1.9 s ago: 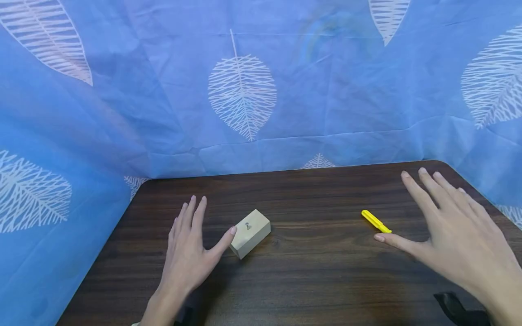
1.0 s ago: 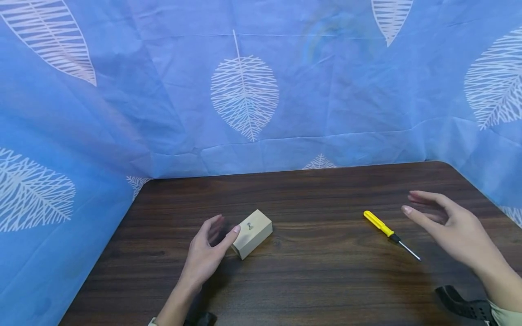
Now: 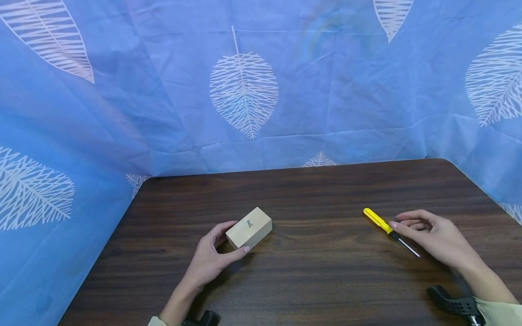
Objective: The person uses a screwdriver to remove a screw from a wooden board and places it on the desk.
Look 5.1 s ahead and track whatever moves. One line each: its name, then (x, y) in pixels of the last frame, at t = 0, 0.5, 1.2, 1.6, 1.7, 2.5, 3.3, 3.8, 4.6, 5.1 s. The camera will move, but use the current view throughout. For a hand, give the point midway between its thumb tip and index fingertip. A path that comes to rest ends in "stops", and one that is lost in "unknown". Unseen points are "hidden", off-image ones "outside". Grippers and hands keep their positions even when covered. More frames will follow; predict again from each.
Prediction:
yellow-handled screwdriver: (387, 229) (385, 226) (386, 227) (376, 218) (372, 214) (328, 197) (283, 189) (260, 187) (247, 195) (246, 197)
right hand: (402, 220) (390, 227) (388, 227) (381, 219) (377, 215) (333, 200) (289, 193) (266, 191) (251, 198) (247, 200)

